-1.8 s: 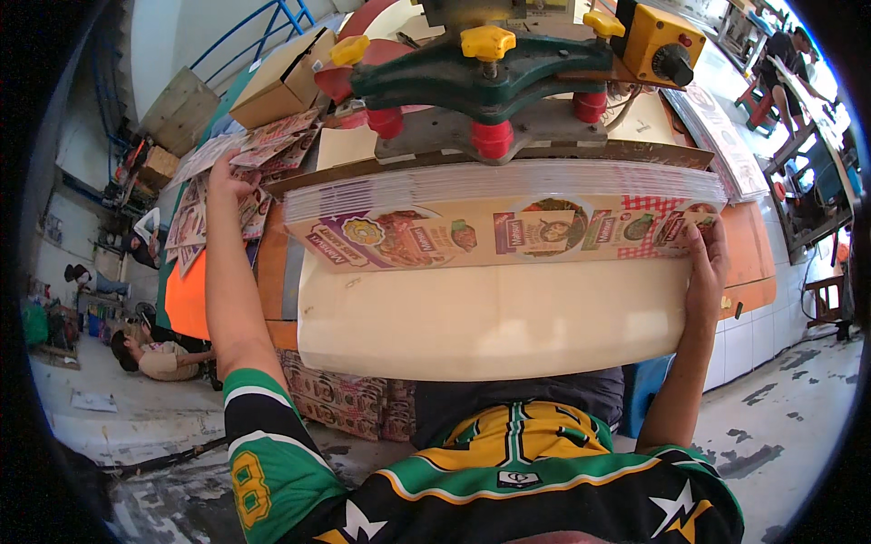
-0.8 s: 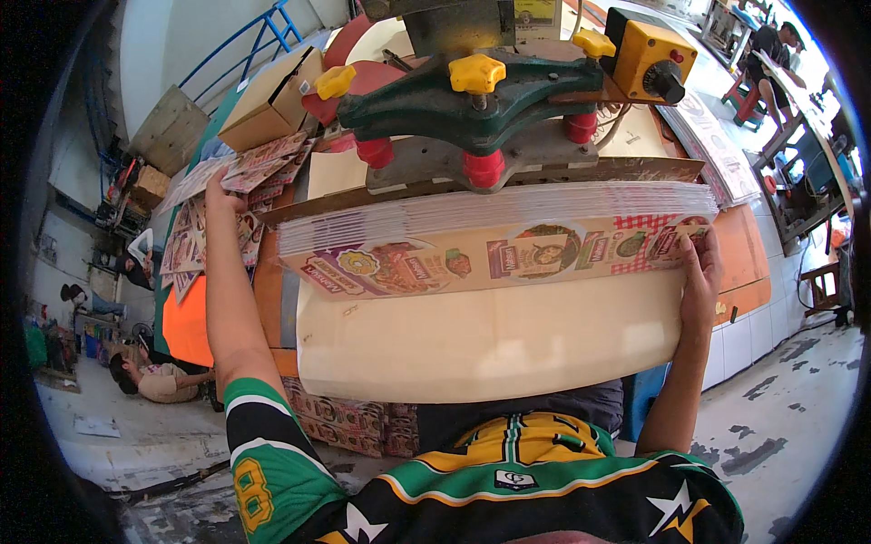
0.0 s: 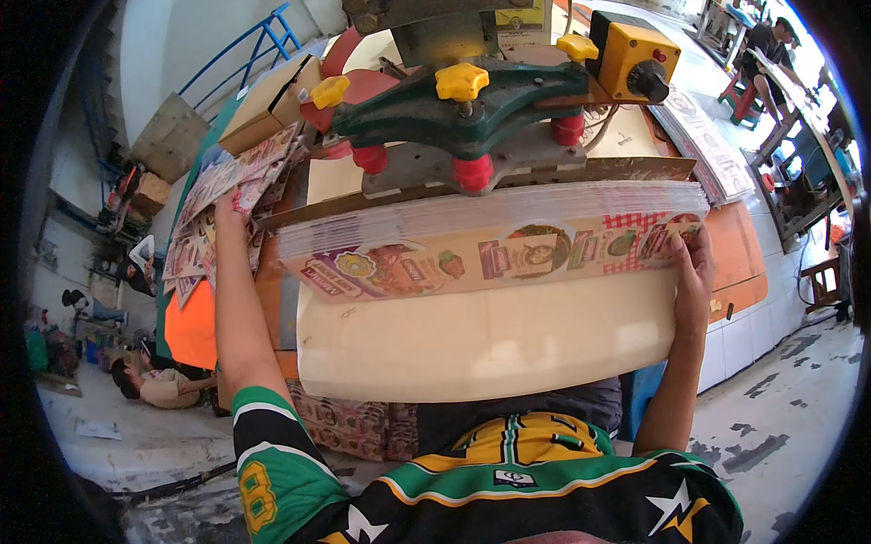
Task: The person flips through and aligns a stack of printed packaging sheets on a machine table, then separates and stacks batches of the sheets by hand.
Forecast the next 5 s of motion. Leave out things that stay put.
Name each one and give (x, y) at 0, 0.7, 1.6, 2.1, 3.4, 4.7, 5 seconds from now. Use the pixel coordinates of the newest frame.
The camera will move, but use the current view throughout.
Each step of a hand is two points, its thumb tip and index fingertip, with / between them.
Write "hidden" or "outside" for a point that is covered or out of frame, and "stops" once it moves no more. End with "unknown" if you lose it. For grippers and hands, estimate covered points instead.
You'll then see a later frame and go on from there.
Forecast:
batch of printed packaging sheets: (245, 174) (191, 210) (243, 308) (289, 332) (506, 263) (525, 293) (514, 282)
left hand: (235, 181)/(238, 177) (187, 249)/(187, 234) (263, 406)/(218, 371) (367, 429)/(292, 399) (433, 424)/(438, 410) (317, 324)/(294, 299) (313, 323)/(295, 302)
right hand: (678, 237)/(678, 219) (688, 235)/(692, 205) (469, 444)/(432, 348) (508, 381)/(482, 342) (721, 284)/(725, 241) (679, 300)/(688, 267) (684, 280)/(693, 254)

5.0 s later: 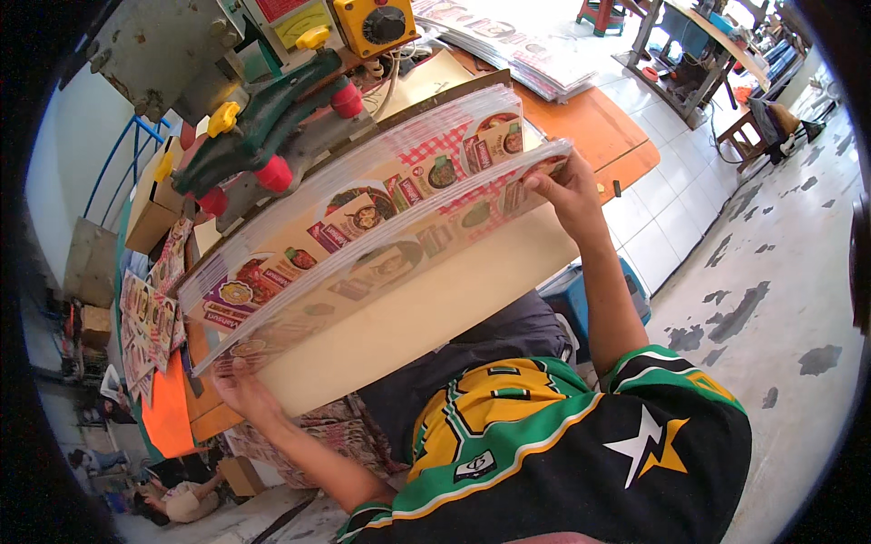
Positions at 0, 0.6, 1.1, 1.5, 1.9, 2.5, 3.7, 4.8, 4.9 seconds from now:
batch of printed packaging sheets: (388, 256) (376, 237) (372, 226) stops
left hand: (237, 360)/(220, 350) (246, 340)/(211, 338) (234, 328)/(200, 325) (243, 331)/(220, 316) (236, 331)/(215, 317) (216, 336)/(199, 324) (158, 338)/(158, 333) stops
right hand: (528, 177)/(532, 149) (510, 157)/(526, 126) (510, 146)/(525, 109) (520, 146)/(512, 121) (516, 146)/(516, 108) (538, 135)/(536, 105) (531, 143)/(530, 109) stops

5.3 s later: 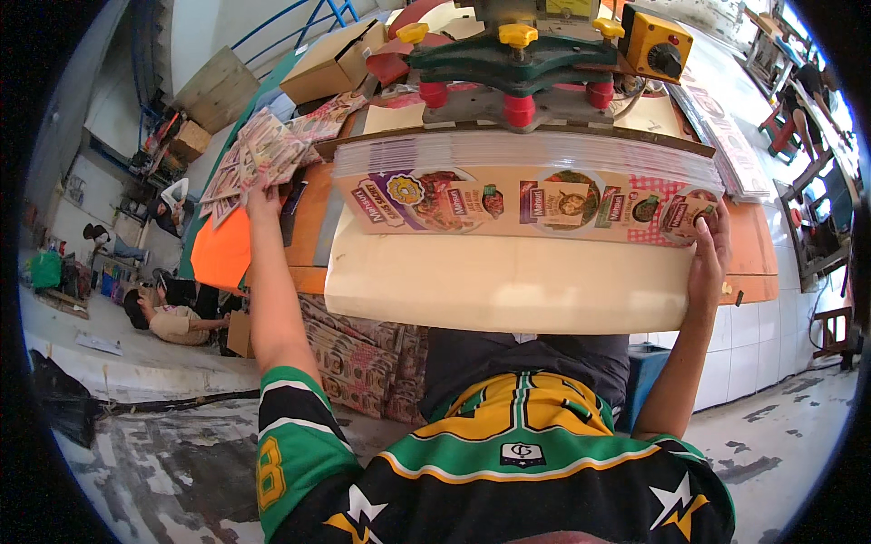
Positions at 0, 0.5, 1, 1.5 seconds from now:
batch of printed packaging sheets: (264, 152) (235, 198) (237, 223) (319, 193)
left hand: (254, 175)/(251, 173) (221, 254)/(225, 246) (259, 325)/(262, 303) (450, 364)/(419, 366)
right hand: (704, 221)/(711, 192) (713, 220)/(727, 191) (630, 303)/(644, 251) (477, 399)/(454, 315)

